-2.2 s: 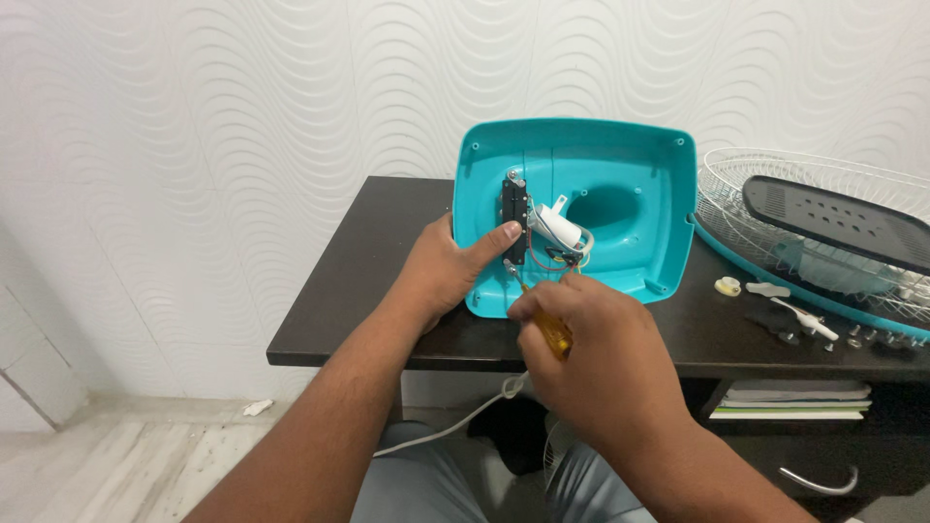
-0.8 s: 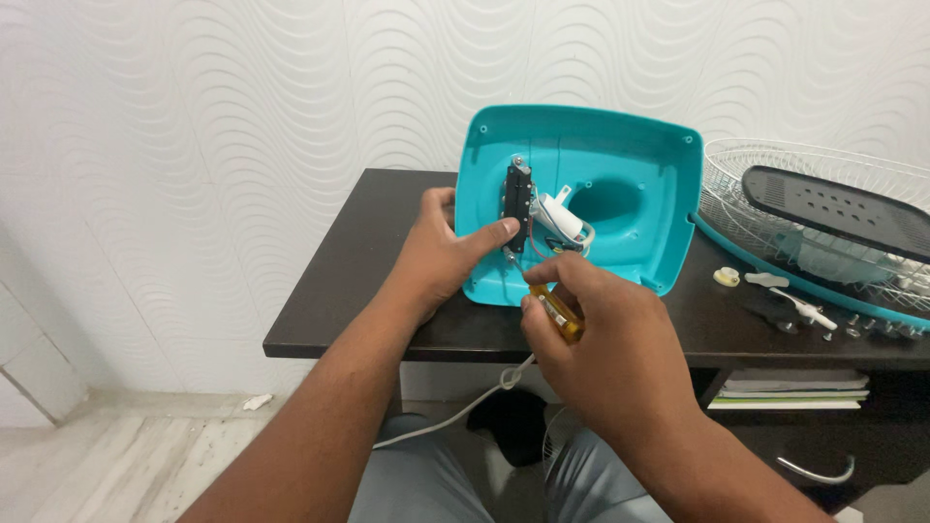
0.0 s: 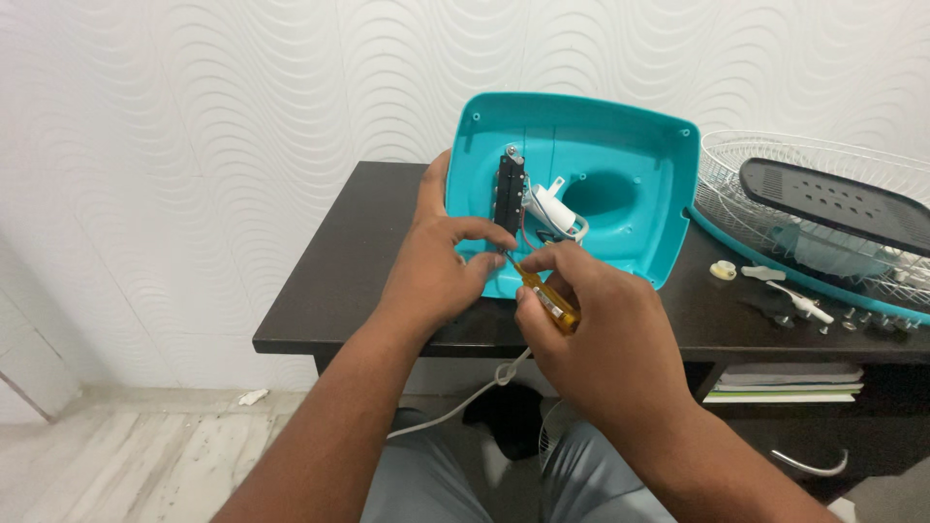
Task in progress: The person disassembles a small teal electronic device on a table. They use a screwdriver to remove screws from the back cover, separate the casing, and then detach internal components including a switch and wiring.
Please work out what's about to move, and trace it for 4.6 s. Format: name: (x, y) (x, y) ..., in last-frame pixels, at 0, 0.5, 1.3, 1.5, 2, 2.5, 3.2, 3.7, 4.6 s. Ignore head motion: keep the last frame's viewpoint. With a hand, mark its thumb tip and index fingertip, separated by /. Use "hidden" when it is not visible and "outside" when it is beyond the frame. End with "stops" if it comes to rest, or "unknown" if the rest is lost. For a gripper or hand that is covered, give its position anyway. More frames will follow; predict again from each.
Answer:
yellow-handled screwdriver: (545, 295) (596, 272) (606, 284) (602, 284) (595, 285) (714, 300) (766, 334) (916, 334) (911, 348)
small silver screw: (503, 250) (505, 254) (497, 246) (495, 235) (490, 224) (561, 242) (709, 364) (821, 335) (834, 325)
left hand: (498, 265)/(510, 247) (499, 264)/(503, 248) (495, 254)/(485, 245) (493, 244)/(474, 242) (492, 232)/(475, 229) (566, 262)/(538, 250) (710, 347)/(684, 383) (623, 264)/(601, 297) (401, 203)/(395, 224)
right hand: (524, 295)/(528, 273) (575, 271)/(591, 244) (588, 303)/(580, 287) (586, 314)/(577, 291) (577, 320)/(565, 296) (635, 331)/(643, 288) (714, 386)/(705, 371) (828, 347)/(830, 346) (845, 326)/(830, 338)

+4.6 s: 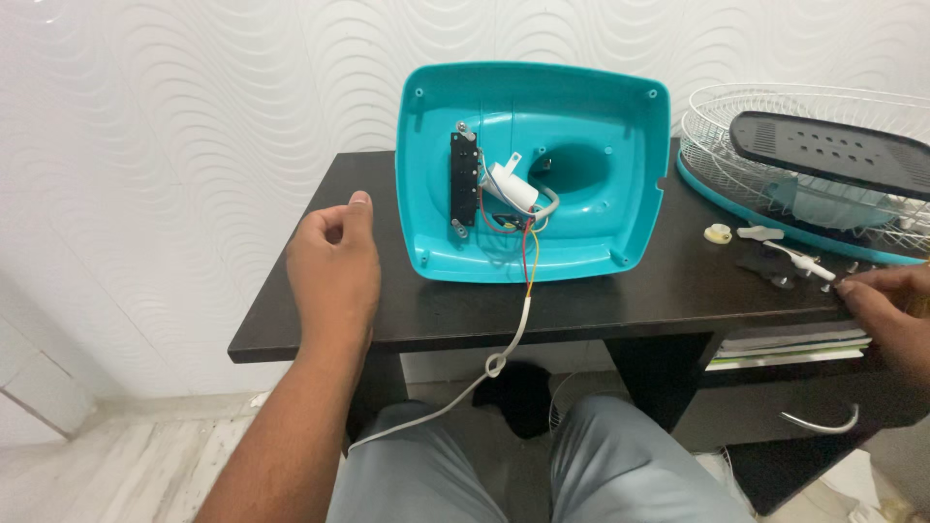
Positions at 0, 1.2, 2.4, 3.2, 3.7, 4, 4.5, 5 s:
teal plastic fan base: (532, 170) (561, 186) (539, 178) (545, 178) stops
yellow-handled screwdriver: (921, 305) (585, 215) (550, 156) (570, 136) (562, 137) (574, 141) (570, 135) (572, 142)
black push-button switch block: (462, 179) (492, 204) (479, 199) stops
small silver screw: (461, 126) (461, 126) (475, 144) (481, 141) stops
left hand: (363, 193)/(363, 215) (490, 175)/(474, 164) (503, 201)/(467, 172) stops
right hand: (850, 287)/(835, 301) (566, 223)/(566, 189) (540, 121)/(542, 172) (541, 125)/(581, 140) (537, 152)/(548, 137) (536, 128)/(562, 127) (548, 123)/(571, 125) (546, 117)/(564, 147)

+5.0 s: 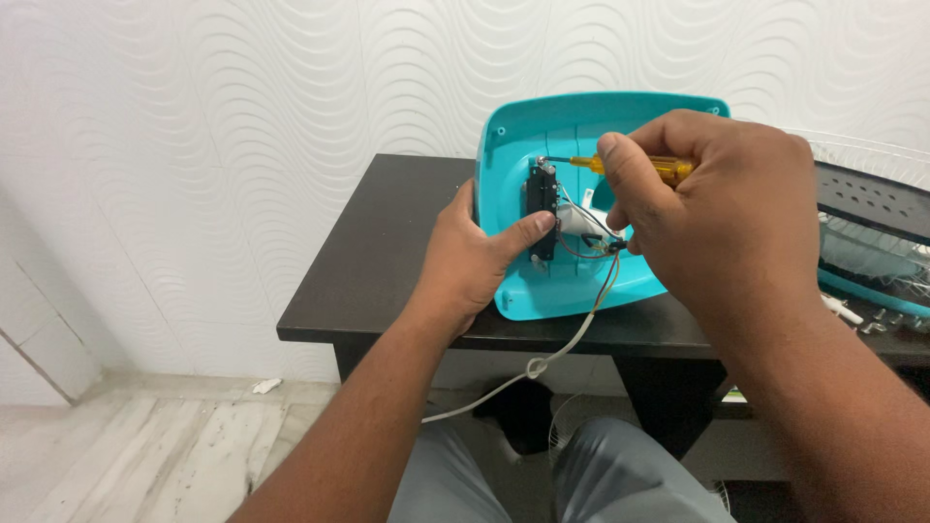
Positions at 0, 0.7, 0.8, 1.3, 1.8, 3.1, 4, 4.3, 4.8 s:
teal plastic fan base: (600, 200) (602, 198) (601, 199) (598, 198) (593, 200) (597, 196) (580, 204) (589, 200) (593, 197)
yellow-handled screwdriver: (628, 166) (626, 165) (624, 166) (617, 161) (612, 158) (619, 160) (609, 173) (620, 169) (620, 173)
right hand: (608, 141)/(618, 170) (610, 135)/(619, 175) (606, 138)/(616, 175) (597, 124)/(610, 180) (583, 156)/(608, 147) (594, 152)/(630, 166) (581, 176)/(581, 161) (583, 152)/(609, 158) (603, 194)/(609, 166)

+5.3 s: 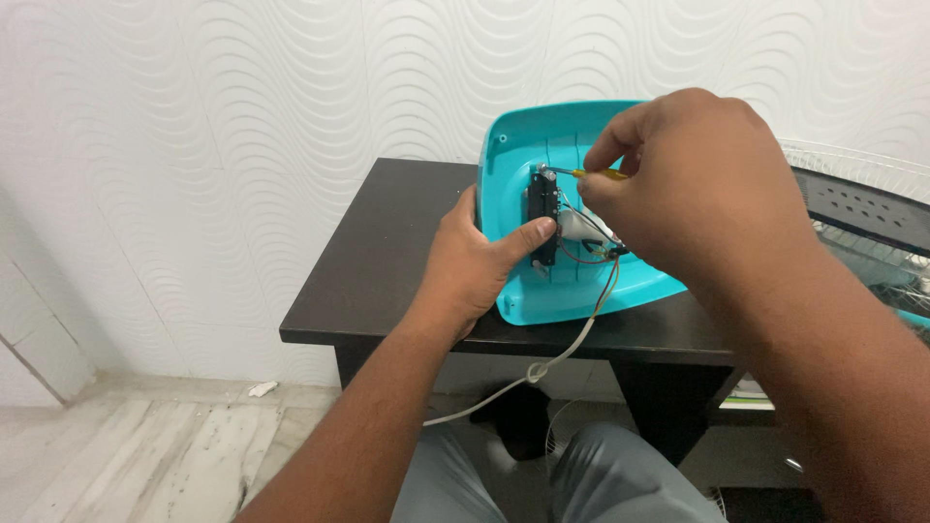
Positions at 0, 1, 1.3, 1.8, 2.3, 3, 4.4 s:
yellow-handled screwdriver: (607, 174) (600, 172) (605, 177) (598, 165) (601, 176) (662, 208) (626, 259)
white capacitor with wiring: (580, 227) (580, 227) (580, 227) (580, 227) (580, 227) (580, 227) (572, 280)
left hand: (552, 223)/(519, 193) (542, 189)/(539, 147) (540, 178)/(546, 159) (535, 176)/(538, 162) (536, 176)/(539, 162) (539, 179)/(540, 166) (531, 174)/(519, 175)
right hand: (597, 188)/(610, 173) (596, 186)/(594, 151) (583, 180)/(604, 168) (590, 177)/(596, 153) (594, 167)/(607, 174) (631, 201)/(628, 179) (551, 304)/(602, 242)

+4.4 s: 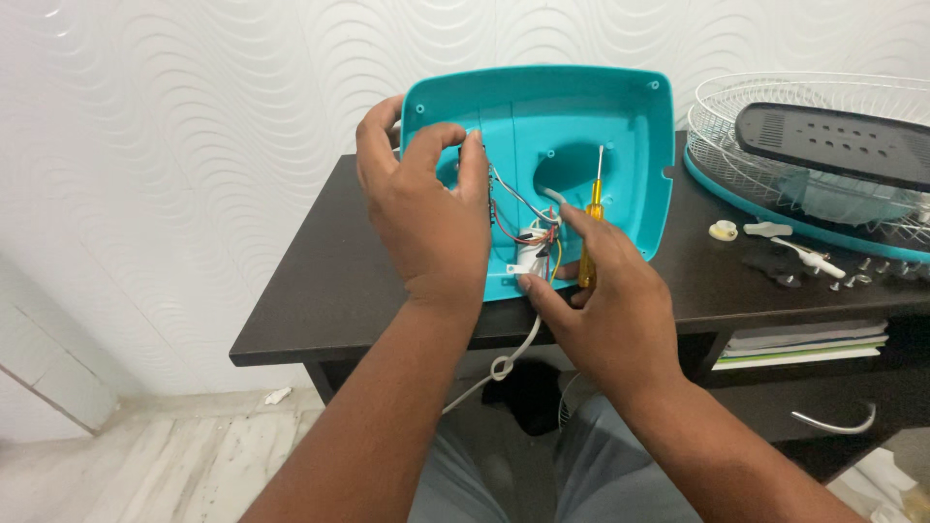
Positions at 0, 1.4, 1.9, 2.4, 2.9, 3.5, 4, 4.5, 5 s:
yellow-handled screwdriver: (594, 221) (599, 230) (681, 236) (718, 268) (920, 274) (896, 252) (905, 257) (719, 225) (606, 157)
black push-button switch block: (485, 189) (480, 164) (479, 191) stops
small silver screw: (472, 135) (497, 172) (623, 260) (670, 291) (849, 296) (834, 284) (834, 285) hidden hidden
left hand: (476, 143)/(463, 145) (510, 176)/(485, 185) (616, 249)/(611, 300) (664, 275)/(659, 327) (542, 228)/(536, 250) (423, 257)/(425, 268) (424, 266)/(426, 275) (398, 179)/(328, 177) (390, 174)/(418, 206)
right hand: (520, 281)/(566, 206) (531, 276)/(570, 219) (627, 281)/(634, 252) (670, 313)/(672, 301) (851, 308)/(866, 311) (842, 296)/(853, 298) (847, 294)/(860, 294) (650, 258)/(672, 229) (547, 209)/(573, 163)

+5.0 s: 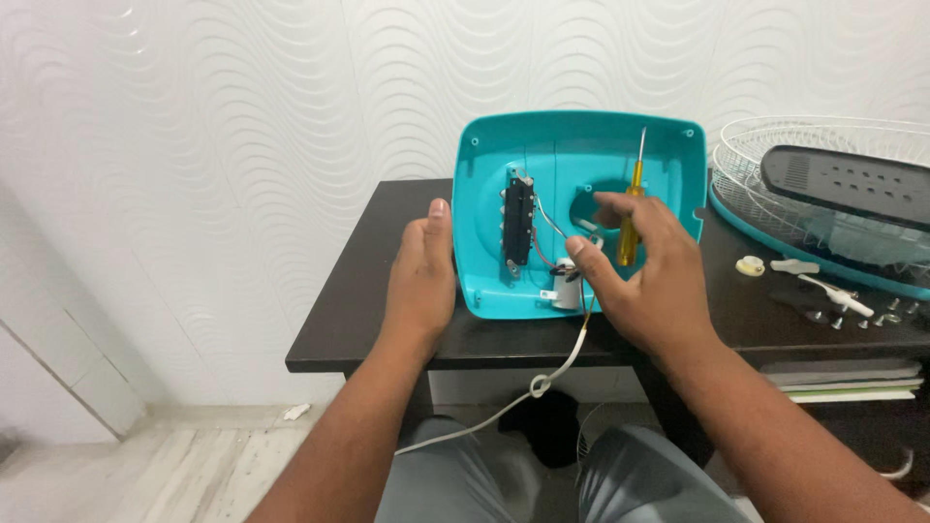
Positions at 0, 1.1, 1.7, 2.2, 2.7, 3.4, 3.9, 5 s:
yellow-handled screwdriver: (634, 200) (620, 209) (615, 210) (615, 214) (619, 214) (747, 193) hidden hidden
black push-button switch block: (517, 221) (517, 221) (517, 221) (517, 221) (517, 221) (517, 221) (536, 234) (514, 238)
left hand: (435, 206)/(454, 235) (490, 265)/(488, 229) (487, 270)/(487, 229) (487, 262)/(466, 227) (440, 219)/(426, 229) (515, 256)/(469, 231) (532, 284)/(509, 247) (529, 271)/(480, 213)
right hand: (578, 244)/(602, 204) (561, 262)/(594, 217) (561, 262)/(589, 222) (567, 259)/(590, 227) (567, 257)/(594, 222) (703, 234)/(706, 191) (694, 206)/(659, 263) (567, 269)/(583, 233)

